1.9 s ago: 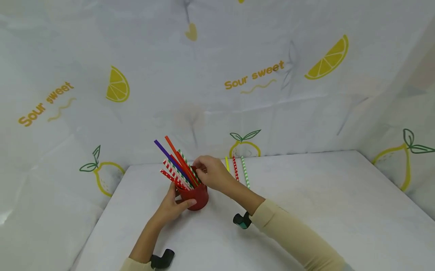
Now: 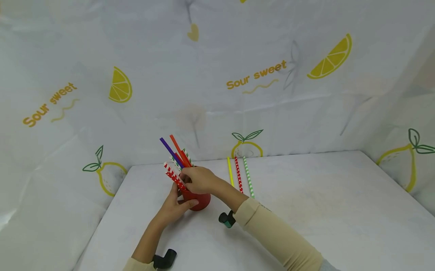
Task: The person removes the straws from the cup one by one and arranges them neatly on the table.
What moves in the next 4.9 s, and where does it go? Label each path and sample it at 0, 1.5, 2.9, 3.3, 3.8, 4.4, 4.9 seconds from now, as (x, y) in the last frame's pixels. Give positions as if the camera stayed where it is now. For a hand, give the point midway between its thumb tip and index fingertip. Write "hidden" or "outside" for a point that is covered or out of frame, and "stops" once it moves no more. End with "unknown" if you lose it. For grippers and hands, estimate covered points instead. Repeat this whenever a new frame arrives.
pink and white striped straw: (177, 176) (183, 173) (198, 157) (206, 153) (220, 157) (236, 161) (246, 165)
right hand: (187, 185) (188, 181) (197, 161) (207, 154) (223, 153) (240, 157) (251, 160)

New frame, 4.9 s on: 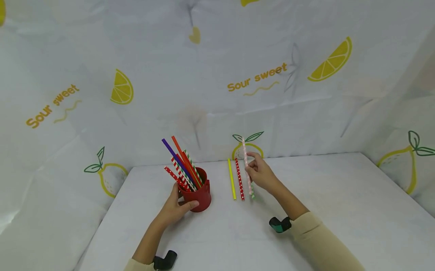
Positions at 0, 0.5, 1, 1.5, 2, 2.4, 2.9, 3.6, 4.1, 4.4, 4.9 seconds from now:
pink and white striped straw: (247, 166) (254, 172) (259, 175) (260, 177) stops
right hand: (251, 161) (258, 166) (263, 170) (263, 173) (263, 174) (263, 176) (264, 176) (259, 167) (234, 167) (218, 168) (196, 172)

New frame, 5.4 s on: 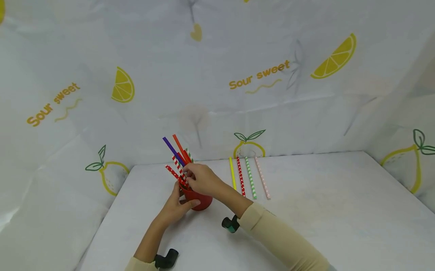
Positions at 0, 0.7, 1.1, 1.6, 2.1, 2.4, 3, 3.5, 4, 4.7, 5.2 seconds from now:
red and white striped straw: (182, 172) (178, 178) (178, 181) (179, 182) (181, 183) (186, 181) (185, 174) (188, 168) (192, 167) (204, 157) (215, 152)
right hand: (189, 178) (185, 180) (185, 182) (190, 187) (192, 189) (192, 187) (190, 183) (190, 176) (194, 170) (204, 159) (215, 151)

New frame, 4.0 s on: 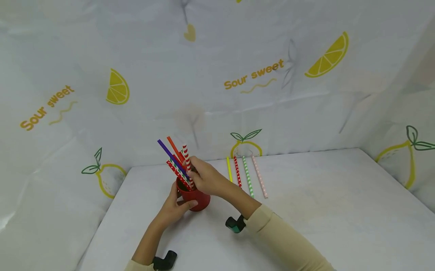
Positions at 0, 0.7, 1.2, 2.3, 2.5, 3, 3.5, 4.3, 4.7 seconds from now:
red and white striped straw: (189, 168) (201, 158) (211, 152) (231, 160) (235, 161) (245, 163) (255, 167) (265, 171) (269, 175)
right hand: (190, 171) (201, 159) (211, 151) (234, 150) (237, 151) (248, 153) (258, 158) (269, 164) (271, 168)

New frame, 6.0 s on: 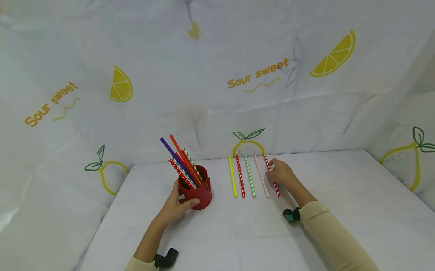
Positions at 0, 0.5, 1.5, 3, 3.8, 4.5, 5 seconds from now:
right hand: (275, 171) (274, 169) (240, 164) (191, 182) (190, 186) (190, 187) (189, 183)

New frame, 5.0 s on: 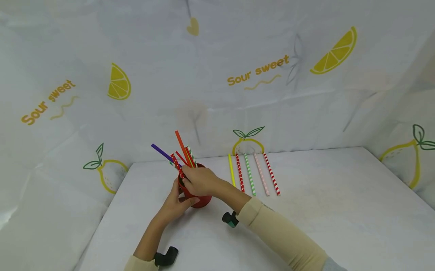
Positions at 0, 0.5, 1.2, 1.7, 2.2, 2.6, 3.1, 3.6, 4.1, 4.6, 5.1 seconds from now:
red straw with white dots: (181, 171) (187, 164) (203, 152) (217, 148) (230, 149) (235, 155) (245, 160) (260, 163) (271, 164) (280, 168) (281, 171)
right hand: (189, 181) (190, 172) (203, 155) (216, 151) (231, 151) (237, 155) (247, 159) (263, 160) (274, 161) (284, 166) (285, 169)

